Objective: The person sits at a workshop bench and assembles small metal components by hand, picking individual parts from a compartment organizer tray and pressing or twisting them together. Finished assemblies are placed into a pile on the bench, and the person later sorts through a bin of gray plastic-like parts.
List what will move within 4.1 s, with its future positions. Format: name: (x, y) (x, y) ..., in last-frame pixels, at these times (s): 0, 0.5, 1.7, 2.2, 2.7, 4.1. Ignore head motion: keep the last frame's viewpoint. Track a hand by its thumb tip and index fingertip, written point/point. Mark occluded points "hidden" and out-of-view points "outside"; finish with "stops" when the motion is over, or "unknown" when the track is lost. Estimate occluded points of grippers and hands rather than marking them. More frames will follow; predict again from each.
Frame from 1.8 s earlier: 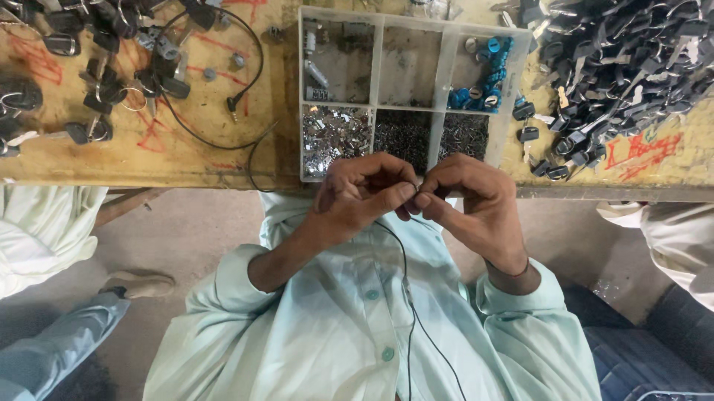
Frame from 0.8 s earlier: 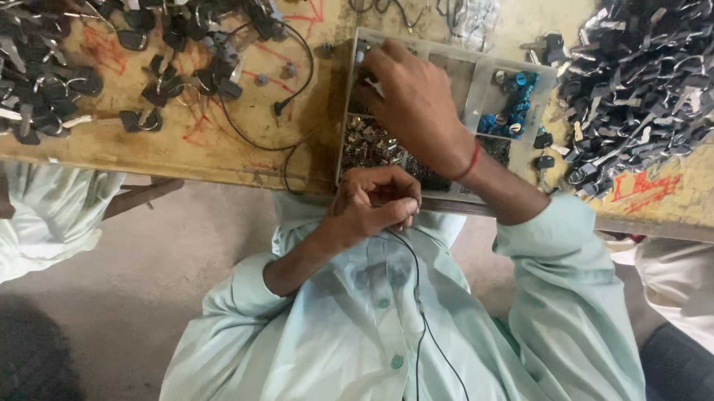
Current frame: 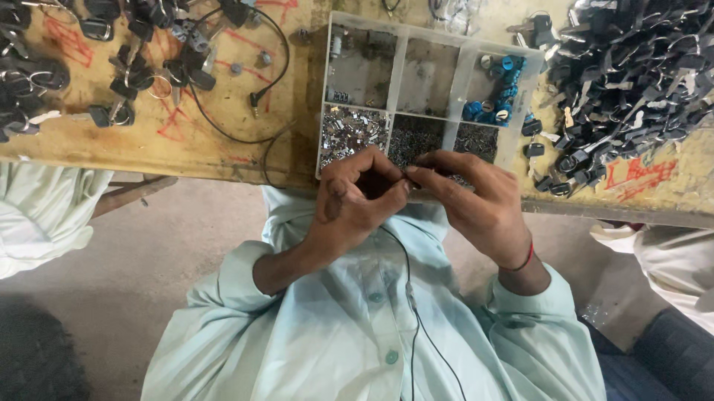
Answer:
gray lock cylinder: (407, 179) (416, 186) (413, 197) (422, 188) (412, 187) hidden
blue lock cap: hidden hidden (421, 201) (433, 192) (419, 189) hidden
pair of black-headed keys on a ring: (533, 141) (533, 141) (533, 141) (543, 150) (449, 175) hidden
left hand: (408, 184)/(399, 182) (411, 187)/(415, 173) (414, 207)/(433, 187) (425, 195)/(436, 176) (402, 190)/(415, 168) (364, 169)/(359, 157)
right hand: (433, 187)/(420, 170) (454, 134)/(455, 123) (426, 205)/(426, 176) (542, 151)/(568, 140) (435, 196)/(460, 186) (412, 164)/(417, 152)

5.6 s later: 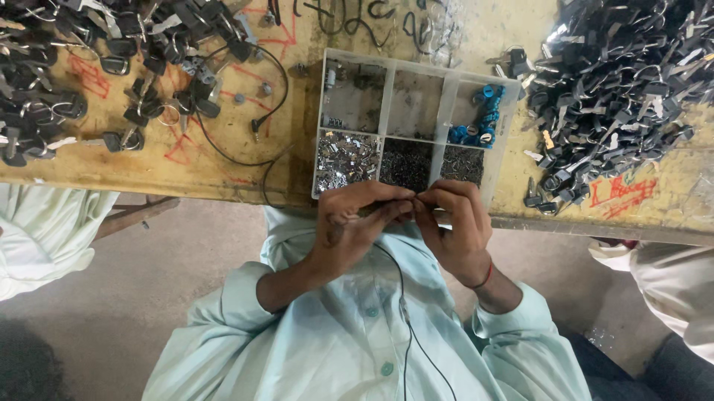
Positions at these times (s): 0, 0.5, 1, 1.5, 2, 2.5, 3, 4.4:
gray lock cylinder: (330, 78) (330, 78) (330, 78) (330, 78) (330, 78) (342, 86) (354, 93) (397, 187)
left hand: (406, 202)/(410, 190) (395, 204)/(396, 199) (408, 208)/(408, 203) (414, 221)/(418, 212) (406, 221)/(413, 212) (385, 204)/(390, 202) (387, 205)/(393, 204) (398, 206)/(396, 190)
right hand: (416, 200)/(428, 195) (461, 193)/(470, 184) (451, 199)/(457, 192) (429, 233)/(433, 221) (417, 223)/(420, 218) (341, 75)/(342, 65) (351, 105)/(356, 91) (420, 205)/(403, 183)

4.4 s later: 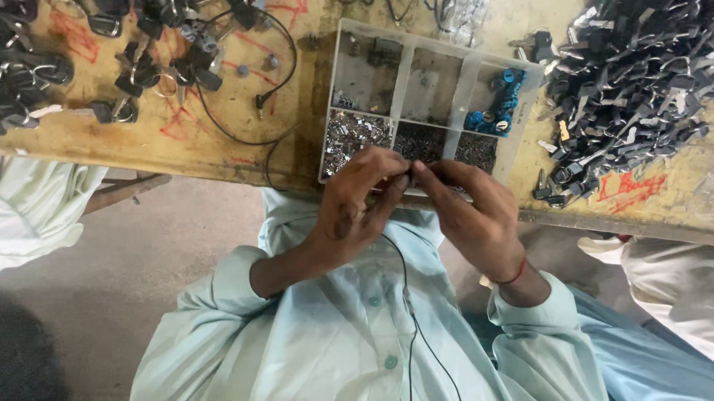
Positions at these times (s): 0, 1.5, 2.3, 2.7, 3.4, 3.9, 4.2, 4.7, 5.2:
gray lock cylinder: (409, 174) (425, 200) (420, 203) (418, 201) (480, 170) (524, 148) stops
blue lock cap: hidden (433, 202) (428, 206) (425, 205) (486, 177) (532, 156) stops
pair of black-headed keys on a ring: (547, 194) (547, 194) (549, 195) (470, 207) (533, 145) (530, 173) stops
left hand: (408, 194)/(407, 176) (415, 212)/(417, 206) (426, 207)/(438, 190) (412, 204)/(437, 188) (377, 172)/(371, 160) (359, 169)/(358, 162) (358, 160)/(352, 156) (412, 185)/(419, 171) (422, 186)/(428, 168)
right hand: (430, 193)/(416, 170) (444, 206)/(434, 195) (544, 184)/(553, 181) (462, 204)/(461, 194) (535, 174)/(559, 137) (413, 174)/(415, 164) (416, 161)/(420, 152) (440, 180)/(429, 184) (440, 175)/(431, 179)

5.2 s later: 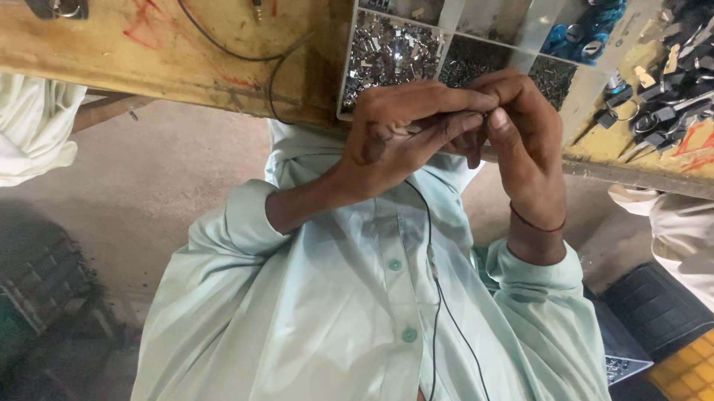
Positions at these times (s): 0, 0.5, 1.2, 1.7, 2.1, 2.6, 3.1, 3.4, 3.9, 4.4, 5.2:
left hand: (473, 126)/(485, 102) (470, 120)/(479, 102) (471, 119)/(486, 98) (470, 119)/(479, 96) (495, 88)/(505, 80) (497, 87)/(504, 76) (473, 119)/(481, 110) (469, 123)/(476, 113) (467, 142)/(473, 141) (451, 125)/(456, 122) (456, 128)/(450, 124)
right hand: (497, 111)/(481, 115) (501, 109)/(486, 116) (500, 109)/(482, 115) (501, 107)/(508, 102) (511, 81)/(498, 54) (497, 49)/(515, 41) (511, 118)/(515, 122) (489, 126)/(487, 127) (481, 137)/(493, 136) (483, 41)/(484, 22) (494, 118)/(487, 97)

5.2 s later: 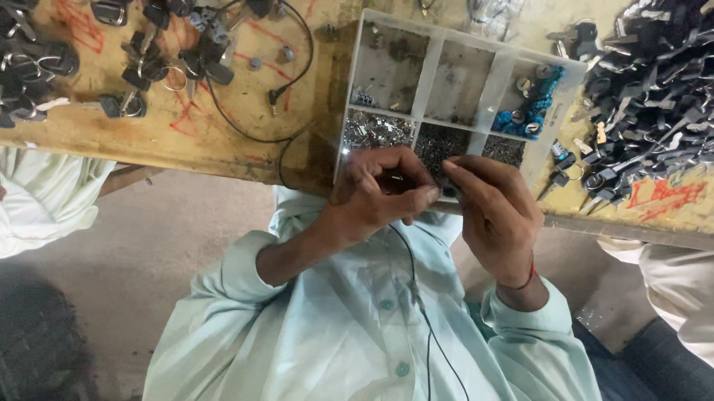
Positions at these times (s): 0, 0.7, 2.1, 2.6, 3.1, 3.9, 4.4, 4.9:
gray lock cylinder: (558, 150) (558, 150) (558, 150) (558, 150) (558, 150) (431, 161) hidden hidden
gray lock cylinder: (448, 192) (445, 197) (440, 173) (446, 192) (443, 211) (435, 200) (485, 265) hidden
blue lock cap: (566, 159) (566, 159) (566, 159) (566, 159) (566, 159) (451, 171) (452, 218) hidden
blue lock cap: hidden hidden hidden (454, 193) (454, 211) (445, 204) (482, 247) hidden
pair of black-headed keys on a ring: (561, 177) (561, 177) (561, 177) (561, 177) (561, 177) (477, 193) (476, 233) hidden
left hand: (430, 194)/(425, 191) (434, 197)/(426, 196) (434, 181)/(442, 174) (434, 210)/(440, 202) (437, 215)/(451, 198) (433, 207)/(445, 187) (429, 231)/(430, 223) (372, 171)/(366, 168)
right hand: (463, 185)/(452, 171) (465, 195)/(460, 187) (529, 92)/(529, 88) (459, 198)/(458, 189) (451, 207)/(459, 187) (464, 209)/(511, 193) (461, 264)/(445, 200) (434, 172)/(442, 162)

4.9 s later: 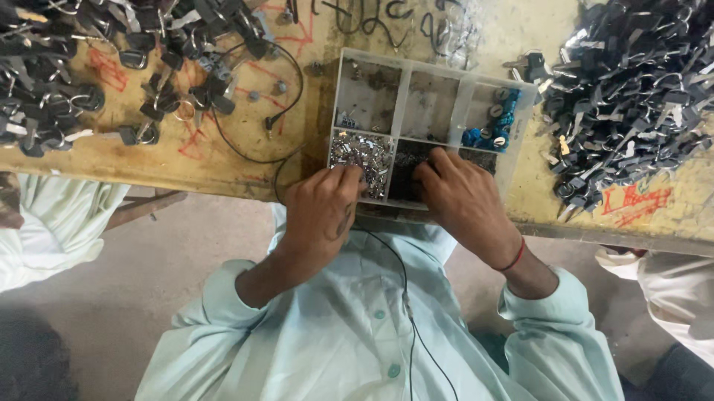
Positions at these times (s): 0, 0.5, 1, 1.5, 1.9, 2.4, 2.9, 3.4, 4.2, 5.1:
left hand: (360, 189)/(354, 186) (366, 194)/(358, 187) (358, 184)/(354, 175) (413, 199)/(412, 189) (387, 174)/(386, 166) (393, 179)/(394, 160) (386, 185)/(391, 175) (407, 197)/(411, 182) (414, 199)/(420, 188) (408, 194)/(407, 171)
right hand: (417, 189)/(424, 179) (428, 178)/(430, 170) (425, 177)/(433, 169) (437, 199)/(434, 199) (438, 169)/(438, 157) (437, 125)/(447, 124) (423, 193)/(430, 183) (433, 189)/(435, 181) (430, 194)/(433, 189) (430, 193)/(437, 188)

